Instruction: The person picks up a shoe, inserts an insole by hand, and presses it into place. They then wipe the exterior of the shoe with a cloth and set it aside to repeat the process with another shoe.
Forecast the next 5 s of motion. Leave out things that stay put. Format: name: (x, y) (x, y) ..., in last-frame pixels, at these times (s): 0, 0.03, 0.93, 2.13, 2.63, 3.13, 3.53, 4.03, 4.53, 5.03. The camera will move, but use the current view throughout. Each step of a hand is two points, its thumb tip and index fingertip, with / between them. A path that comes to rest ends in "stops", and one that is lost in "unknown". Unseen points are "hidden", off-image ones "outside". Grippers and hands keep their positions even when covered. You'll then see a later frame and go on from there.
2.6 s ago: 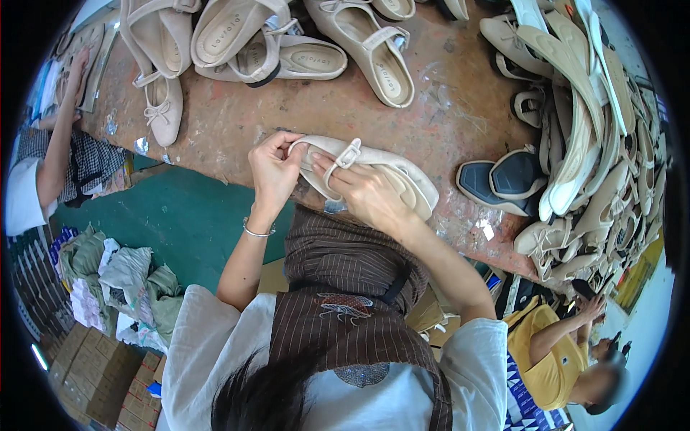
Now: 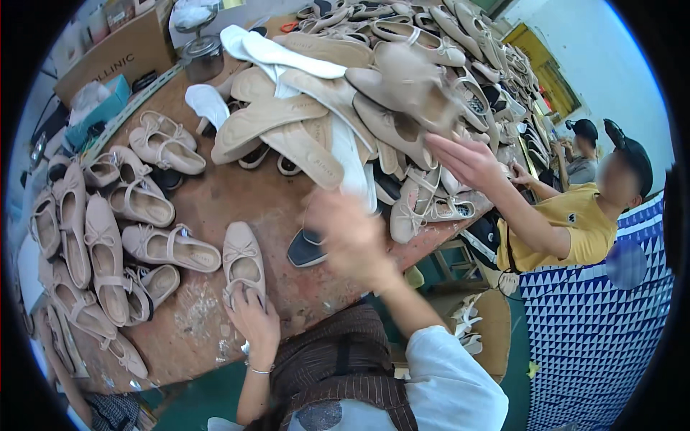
beige bow flat shoe: (244, 264) (243, 264) (40, 200) (38, 233) (28, 247) (28, 247) (28, 247) (28, 247) hidden hidden
beige bow flat shoe: hidden hidden hidden hidden (243, 130) (229, 197) (246, 301) (244, 316) (246, 313) (237, 314)
beige bow flat shoe: (392, 129) (392, 129) (362, 163) hidden hidden hidden hidden hidden hidden hidden
beige bow flat shoe: (408, 88) (408, 88) (397, 114) hidden hidden hidden hidden hidden hidden hidden
tan and white insole: (304, 153) (304, 153) (304, 153) (300, 150) (310, 100) (303, 125) (330, 197) (308, 174) (310, 276) (254, 314)
tan and white insole: (270, 119) (270, 119) (270, 119) (270, 119) (241, 61) (264, 104) (276, 197) stops
pile of insoles: (302, 75) (302, 75) (302, 75) (302, 75) (287, 58) (308, 67) (314, 90) stops
left hand: (265, 300)/(251, 291) (261, 297)/(250, 290) (50, 230)/(40, 216) (36, 218)/(26, 193) (156, 173)/(153, 160) (260, 174)/(262, 160) (239, 334)/(243, 329) (225, 323)/(229, 297) (225, 341)/(204, 335) (235, 335)/(202, 316)
right hand: (335, 234)/(321, 225) (367, 204)/(357, 188) (412, 162)/(414, 127) (302, 144)/(315, 128) (321, 99)/(317, 80) (312, 118)/(320, 110) (296, 204)/(284, 189) (332, 200)/(322, 205) (324, 257)/(296, 249) (262, 324)/(247, 320)

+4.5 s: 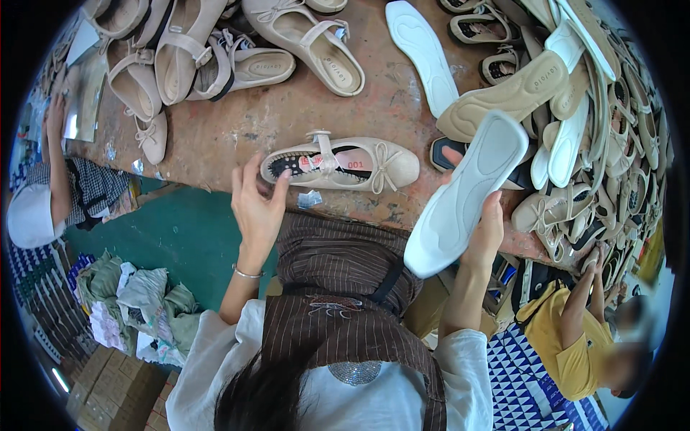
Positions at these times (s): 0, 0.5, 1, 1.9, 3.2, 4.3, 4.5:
beige bow flat shoe: (341, 165) (338, 161) (335, 158) (344, 163) (367, 138) (368, 128) (304, 118)
tan and white insole: (466, 194) (352, 175) (346, 170) (354, 176) (372, 139) hidden hidden
left hand: (283, 175)/(263, 154) (300, 177)/(278, 133) (299, 157)/(283, 136) (288, 140)/(286, 144) (366, 221)/(370, 192) (362, 213)/(364, 189) (242, 177)/(247, 180)
right hand: (496, 191)/(461, 152) (343, 188)/(333, 172) (333, 176)/(326, 166) (326, 186)/(315, 163) (356, 171)/(358, 134) (354, 132)/(367, 123) (399, 79)/(395, 69)

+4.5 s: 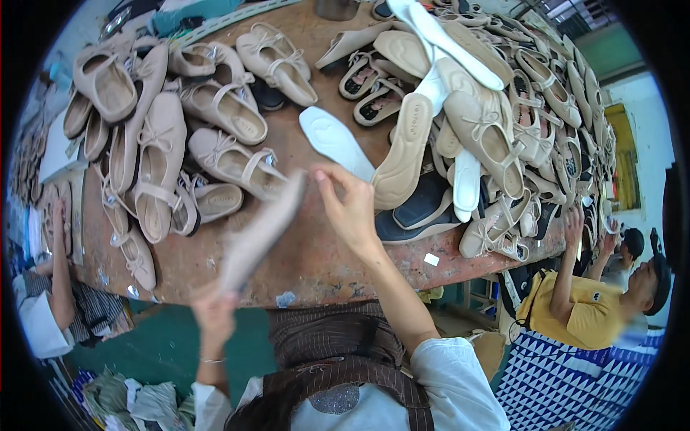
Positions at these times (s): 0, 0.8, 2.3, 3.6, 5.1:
beige bow flat shoe: (262, 235) (73, 93) (73, 93) hidden hidden
beige bow flat shoe: (379, 103) (382, 102) (318, 201) (277, 262) (277, 260)
tan and white insole: (402, 151) (443, 192) (428, 265) (299, 262) (302, 259)
tan and white insole: (336, 142) (398, 192) (372, 160) stops
left hand: (227, 293)/(232, 294) (367, 122)/(368, 113) (275, 193)/(294, 177) (265, 265)/(248, 254) (248, 261)/(247, 261)
right hand: (323, 184)/(318, 175) (445, 229)/(457, 189) (455, 251)/(421, 223) (294, 269)/(281, 264) (306, 275)/(290, 264)

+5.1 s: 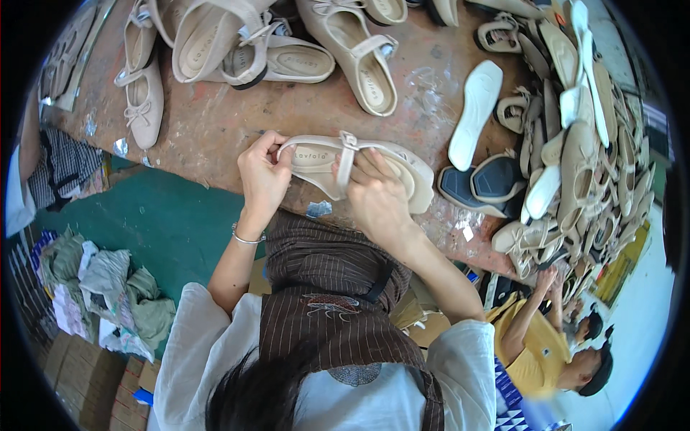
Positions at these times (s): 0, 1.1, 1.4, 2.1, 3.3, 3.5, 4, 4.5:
beige bow flat shoe: (356, 167) (418, 164) (420, 159) (415, 147) hidden hidden hidden hidden
beige bow flat shoe: (508, 42) (508, 42) (508, 42) (508, 42) (497, 29) (485, 64) (354, 178) (361, 172)
tan and white insole: (361, 172) (395, 149) (397, 147) hidden hidden hidden hidden hidden
tan and white insole: (475, 114) (475, 114) (475, 114) (475, 114) (485, 246) (487, 240) (441, 215) (370, 184)
left hand: (287, 147)/(285, 146) (368, 229)/(369, 195) (368, 228)/(375, 199) (363, 233)/(372, 192) (479, 43)/(480, 39) (448, 72)/(447, 71) (283, 184)/(276, 170) (311, 169)/(293, 135)
right hand: (355, 191)/(342, 171) (388, 170)/(394, 139) (379, 179)/(401, 147) (379, 142)/(384, 140) (476, 245)/(469, 240) (494, 241)/(482, 194) (421, 220)/(422, 197) (357, 186)/(353, 175)

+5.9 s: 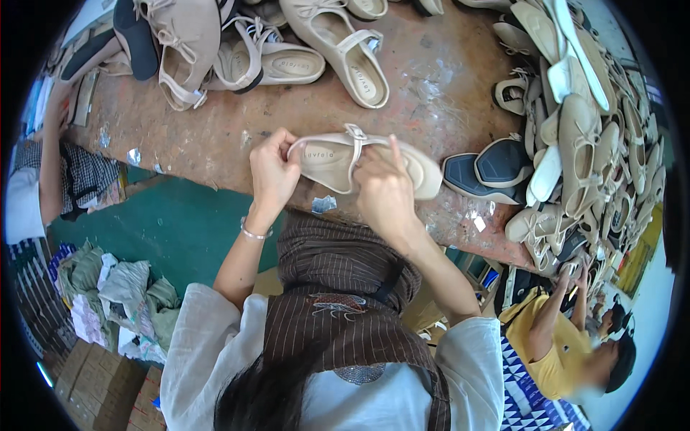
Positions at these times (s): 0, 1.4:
beige bow flat shoe: (361, 162) (394, 137)
tan and white insole: (367, 168) (395, 141)
left hand: (300, 149)/(299, 150) (376, 224)/(383, 194)
right hand: (368, 181)/(362, 169) (384, 165)/(391, 129)

